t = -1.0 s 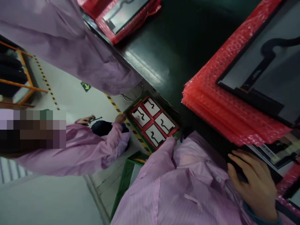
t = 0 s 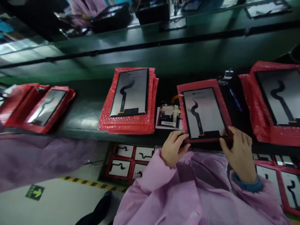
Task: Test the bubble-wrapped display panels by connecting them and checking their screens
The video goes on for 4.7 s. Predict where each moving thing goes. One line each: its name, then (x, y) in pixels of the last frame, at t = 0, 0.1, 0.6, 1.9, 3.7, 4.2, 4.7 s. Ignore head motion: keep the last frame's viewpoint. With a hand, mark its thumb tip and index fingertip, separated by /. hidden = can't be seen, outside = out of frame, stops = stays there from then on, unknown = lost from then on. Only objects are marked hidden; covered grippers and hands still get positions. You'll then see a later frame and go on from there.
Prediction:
display panel with black ribbon cable: (204, 114) (206, 114) (204, 113) (211, 108) hidden hidden (192, 108)
red bubble-wrap sleeve: (204, 112) (205, 112) (219, 111) stops
left hand: (188, 145)/(189, 138) (194, 140)/(192, 130) (180, 125)/(178, 118) (187, 122)/(187, 120) unknown
right hand: (221, 138)/(227, 126) (220, 139)/(225, 128) (219, 126)/(222, 119) (222, 132)/(222, 117) (178, 123)/(188, 89) (190, 127)/(190, 112) (252, 84)/(246, 73)

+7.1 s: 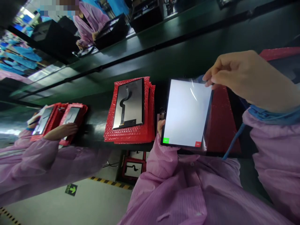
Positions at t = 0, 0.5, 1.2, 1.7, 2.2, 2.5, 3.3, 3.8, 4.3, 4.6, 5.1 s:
display panel with black ribbon cable: (187, 114) (183, 113) (182, 113) (184, 112) (203, 115) (203, 115) (202, 116) (201, 117) (204, 113) stops
clear protective film: (190, 109) (197, 116) (205, 122) (186, 111) hidden hidden hidden hidden hidden hidden hidden
left hand: (161, 116)/(178, 114) (158, 115)/(175, 108) (157, 114)/(176, 109) (157, 116)/(174, 111) (206, 110)/(206, 99) (175, 128)/(176, 125) (176, 134)/(179, 125) (176, 134)/(178, 125) (186, 141)/(188, 128) (183, 139)/(186, 126) (185, 133)/(188, 127)

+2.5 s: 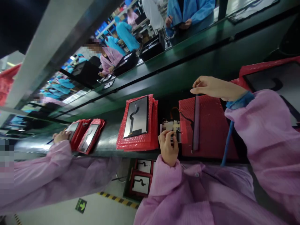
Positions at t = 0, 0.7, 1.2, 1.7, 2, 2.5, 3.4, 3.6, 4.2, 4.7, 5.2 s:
display panel with black ribbon cable: (196, 122) (196, 124) (196, 124) (200, 121) stops
left hand: (174, 136)/(175, 133) (177, 141)/(179, 133) (177, 142)/(179, 133) (187, 148)/(187, 136) (183, 147)/(184, 133) (183, 140)/(186, 134) (181, 119)/(181, 122) (181, 119)/(181, 122) (181, 119)/(182, 122) (162, 111)/(162, 105) (198, 143)/(191, 127)

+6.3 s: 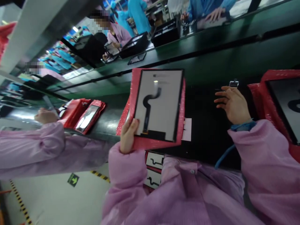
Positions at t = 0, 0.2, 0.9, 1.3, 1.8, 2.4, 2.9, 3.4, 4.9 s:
display panel with black ribbon cable: (159, 104) (139, 104) stops
red bubble-wrap sleeve: (157, 109) (139, 111) stops
display panel on red bubble wrap: (291, 109) (291, 109) (291, 109) (291, 109) (291, 109) outside (298, 128) (229, 128) (218, 125)
blue pen: (243, 110) (243, 110) (243, 110) (243, 110) (243, 110) (243, 110) (243, 110) hidden (235, 156)
left hand: (137, 118)/(136, 118) (125, 108)/(121, 114) (160, 136)/(161, 131) (204, 148)/(208, 138) (202, 146)/(207, 140) (213, 148)/(218, 145) (273, 136)/(269, 132) (214, 136)/(208, 126) (215, 169)/(205, 177)
right hand: (226, 89)/(222, 89) (215, 95)/(212, 96) (229, 92)/(232, 80) (229, 92)/(232, 81) (230, 94)/(242, 77) (291, 154)/outside (269, 157)/(268, 154) (274, 163)/(280, 156) (233, 156)/(227, 159)

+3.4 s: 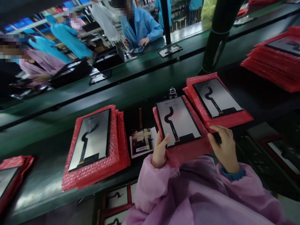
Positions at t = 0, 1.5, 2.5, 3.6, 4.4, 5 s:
display panel on red bubble wrap: (179, 122) (170, 124) (168, 120) stops
blue pen: hidden (183, 142) (180, 139) (173, 138) (180, 140) (179, 140)
left hand: (171, 133)/(167, 127) (178, 160)/(177, 172) (173, 145)/(171, 142) stops
right hand: (209, 134)/(210, 128) (185, 142)/(185, 147) (177, 140)/(176, 140) (174, 141)/(172, 142) (182, 141)/(177, 143) (180, 145)/(177, 144)

